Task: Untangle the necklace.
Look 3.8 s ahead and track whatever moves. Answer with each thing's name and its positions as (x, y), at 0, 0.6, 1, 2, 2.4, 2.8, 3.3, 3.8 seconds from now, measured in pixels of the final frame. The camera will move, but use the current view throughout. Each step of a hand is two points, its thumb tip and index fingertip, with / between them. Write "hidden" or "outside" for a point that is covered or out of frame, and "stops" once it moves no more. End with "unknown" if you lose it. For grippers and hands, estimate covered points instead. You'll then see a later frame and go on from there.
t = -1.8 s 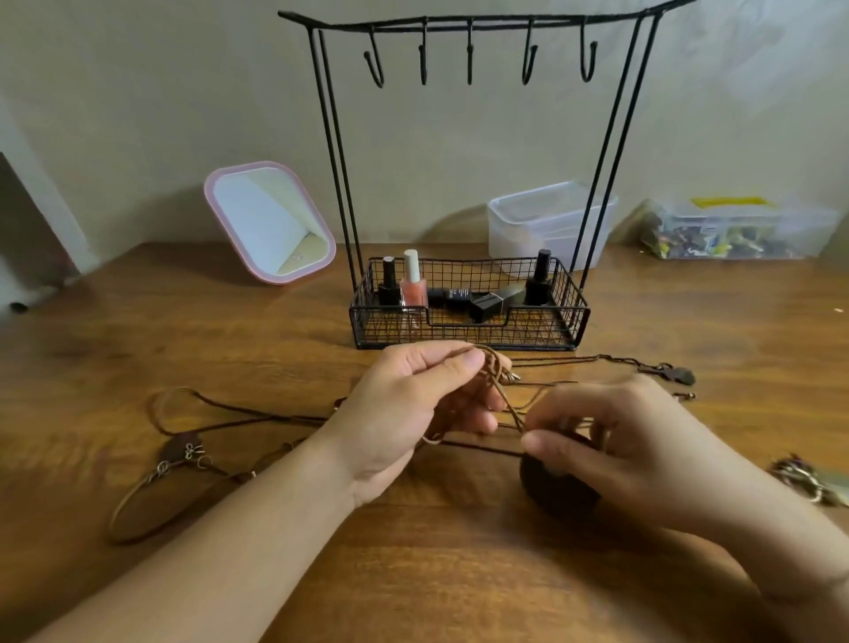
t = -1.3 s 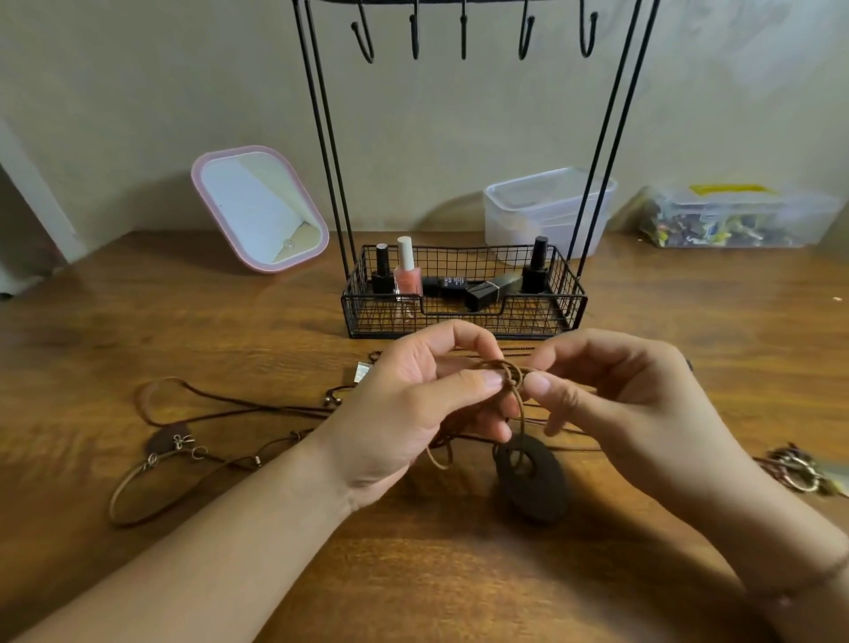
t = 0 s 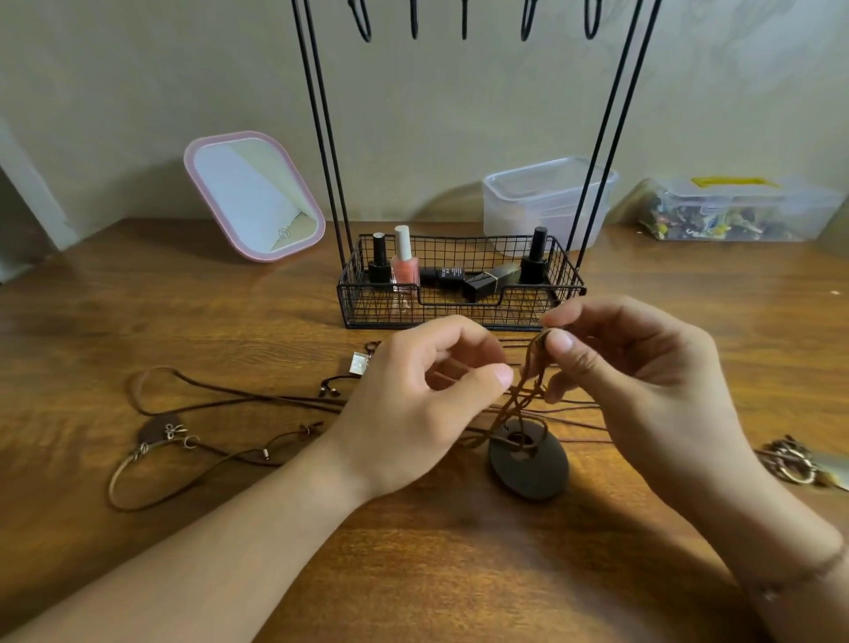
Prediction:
brown cord necklace with large dark disc pendant: (523, 424) (525, 432) (522, 432) (517, 441) (508, 444) (508, 451) (497, 443) (471, 410)
left hand: (509, 376)/(508, 378) (522, 420)/(523, 419) (511, 388)/(507, 394) (505, 383)/(509, 380) (504, 367)/(494, 365) (518, 402)/(519, 377) (477, 343)/(496, 339) (450, 288)/(463, 285)
right hand: (553, 344)/(544, 329) (557, 340)/(555, 324) (550, 350)/(546, 343) (522, 389)/(500, 378) (517, 391)/(493, 380) (541, 354)/(531, 318) (559, 333)/(545, 321) (507, 389)/(483, 349)

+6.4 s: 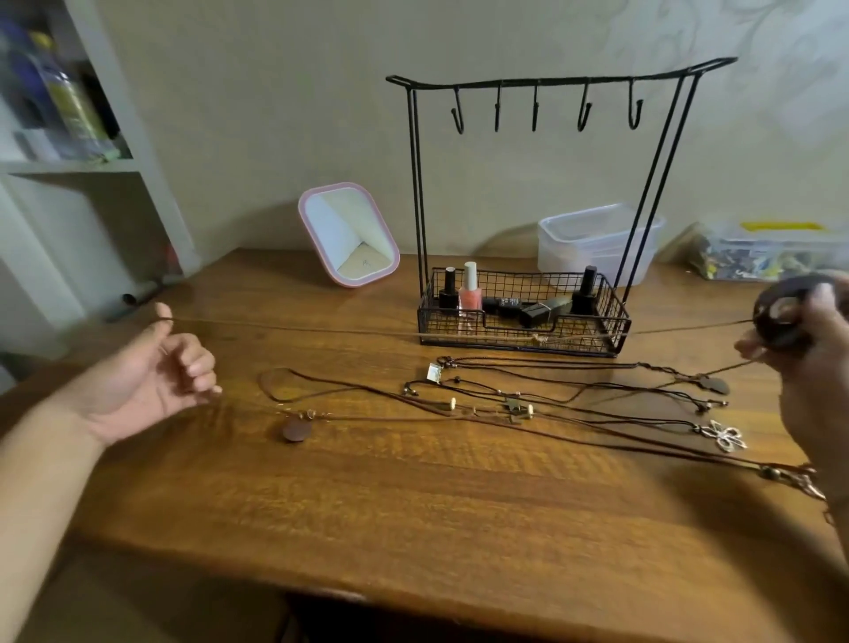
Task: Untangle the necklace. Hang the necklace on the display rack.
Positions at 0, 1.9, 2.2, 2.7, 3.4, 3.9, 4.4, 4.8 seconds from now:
cord necklace with square silver pendant: (544, 381) (544, 381) (544, 381) (544, 381) (544, 381) (544, 381) (558, 370) (528, 345)
beaded cord necklace with silver flower pendant: (557, 411) (557, 411) (557, 411) (535, 413) (544, 429) stops
brown cord necklace with metal feather pendant: (570, 440) (556, 431) (549, 445) (565, 454) stops

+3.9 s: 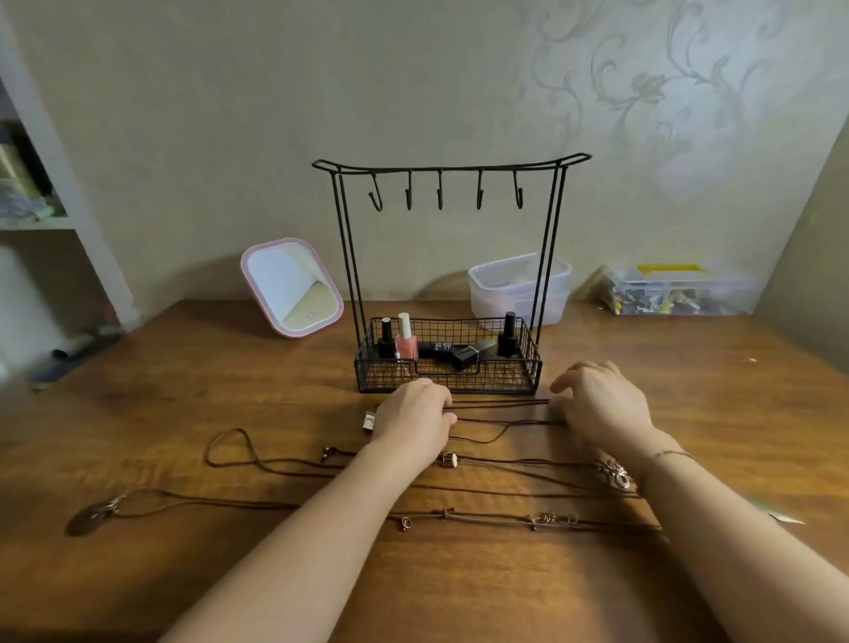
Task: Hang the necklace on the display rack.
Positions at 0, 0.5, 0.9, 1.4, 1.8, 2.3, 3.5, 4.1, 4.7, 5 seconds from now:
cord necklace with square silver pendant: (484, 420) (484, 409) (453, 391) (446, 408) (465, 294) (378, 240) (344, 229) (314, 248) (369, 302) (341, 328)
left hand: (458, 408)/(453, 393) (442, 400)/(454, 399) (457, 346)/(456, 350) (418, 343)/(423, 363) (435, 273)/(443, 282) (358, 203)/(364, 199) (365, 184)/(372, 183) (184, 207)/(204, 226) (343, 189)/(374, 218) (355, 204)/(368, 202)
right hand: (553, 394)/(548, 386) (562, 405)/(550, 408) (467, 372)/(461, 377) (495, 310)/(511, 326) (488, 270)/(475, 334) (391, 196)/(396, 215) (340, 154)/(341, 164) (410, 244)/(409, 264) (346, 201)/(353, 191) (357, 180)/(359, 185)

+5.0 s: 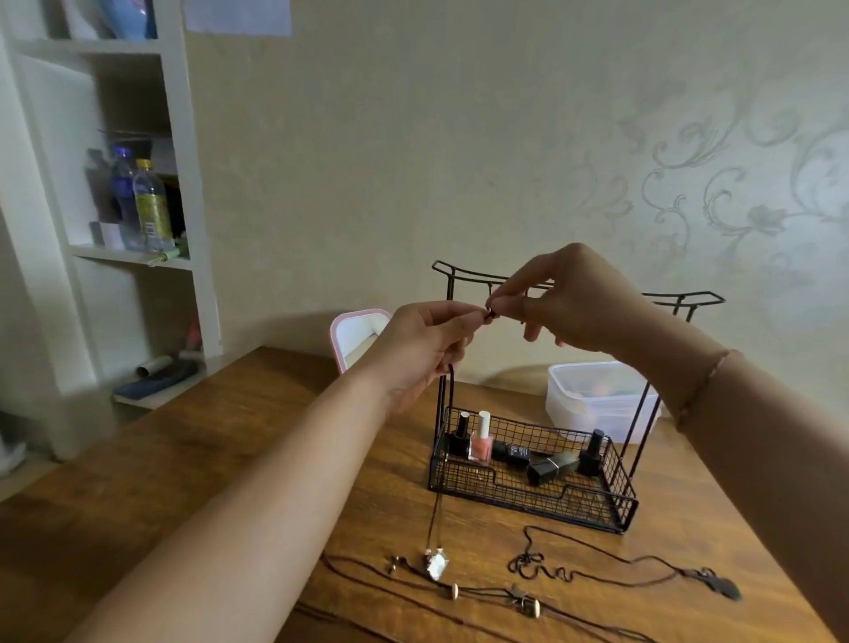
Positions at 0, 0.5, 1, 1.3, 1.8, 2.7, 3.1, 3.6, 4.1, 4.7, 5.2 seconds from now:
cord necklace with square silver pendant: (444, 444) (455, 406) (506, 346) (504, 355) (484, 381) (446, 395) (470, 366) (483, 393) (488, 394) (470, 379) (482, 369)
left hand: (477, 320)/(489, 318) (491, 315)/(508, 325) (490, 469)/(499, 465) (511, 381)/(510, 362) (496, 288)/(497, 298) (483, 274)/(492, 281) (488, 257)/(492, 268) (474, 306)/(475, 313) (492, 406)/(495, 420) (483, 296)/(492, 318) (495, 285)/(503, 303)
right hand: (488, 303)/(488, 306) (490, 256)/(495, 271) (537, 161)/(530, 176) (505, 195)/(504, 205) (517, 237)/(517, 250) (501, 269)/(509, 282) (502, 265)/(490, 281) (511, 307)/(523, 316) (474, 455)/(476, 473) (443, 451)/(456, 471) (439, 444)/(453, 427)

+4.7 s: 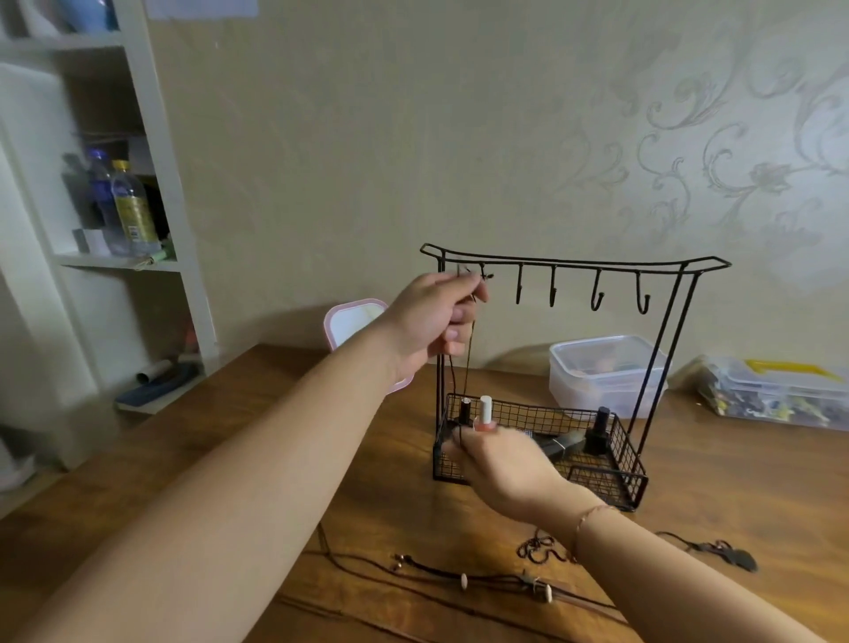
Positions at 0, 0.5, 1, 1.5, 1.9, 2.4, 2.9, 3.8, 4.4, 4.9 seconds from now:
cord necklace with square silver pendant: (467, 365) (480, 353) (487, 366) (485, 366) (492, 368) stops
black cord necklace with small dark pendant: (547, 548) (547, 548) (547, 548) (547, 548) (547, 548) (547, 548) (547, 548) (547, 548) (547, 548) (670, 591)
black rectangular lipstick case: (562, 444) (562, 444) (562, 444) (562, 444) (562, 444) (562, 444) (562, 444) (535, 411) (530, 416) (530, 416)
left hand: (475, 277)/(485, 299) (486, 264)/(496, 283) (476, 275)/(498, 275) (468, 346)/(456, 303) (505, 437)/(515, 441) (499, 423)/(502, 421) (495, 412)/(505, 402) (482, 420)/(500, 375) (472, 465)/(486, 457) (522, 549)/(522, 519)
right hand: (444, 440)/(459, 459) (441, 433)/(454, 414) (508, 362)/(498, 378) (505, 428)/(505, 425) (510, 419)/(507, 425) (510, 406)/(518, 392) (524, 418)/(519, 397) (525, 423)/(520, 385) (546, 433)/(542, 419) (541, 542)/(545, 541)

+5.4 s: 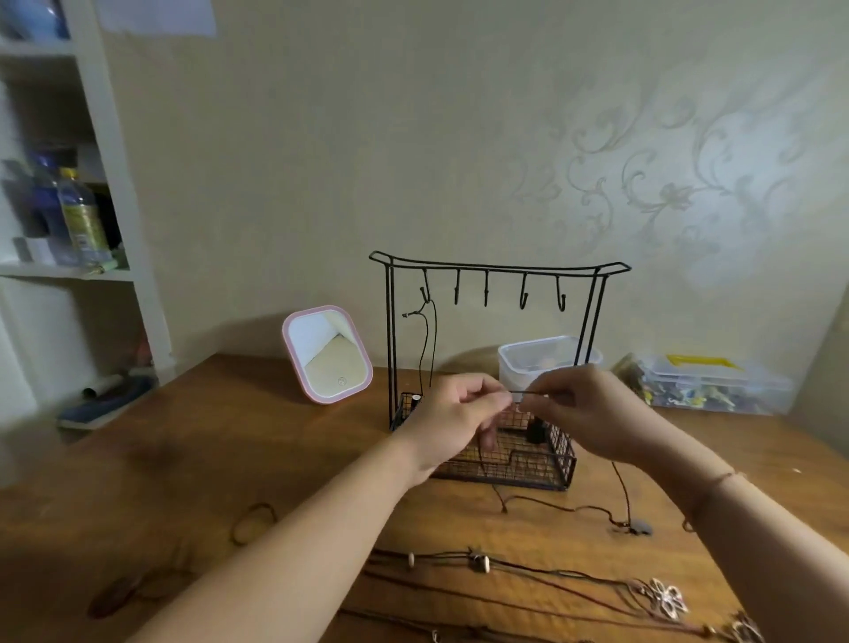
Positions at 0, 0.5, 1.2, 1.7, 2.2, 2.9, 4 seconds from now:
black cord necklace with small dark pendant: (557, 471) (490, 371) (465, 399) (467, 385) (459, 353) (450, 357) (449, 366)
beaded cord necklace with silver flower pendant: (517, 571) (517, 571) (517, 571) (517, 571) (517, 571) (517, 571) (443, 546)
left hand: (504, 398)/(509, 415) (447, 284)/(448, 291) (473, 349)/(462, 337) (470, 285)/(480, 314) (459, 272)/(468, 301) (449, 379)/(450, 382) (392, 493)/(393, 500)
right hand: (516, 400)/(521, 412) (517, 281)/(519, 304) (440, 454)/(450, 425) (452, 414)/(454, 439) (454, 375)/(447, 391) (458, 426)/(462, 422) (446, 510)/(450, 517)

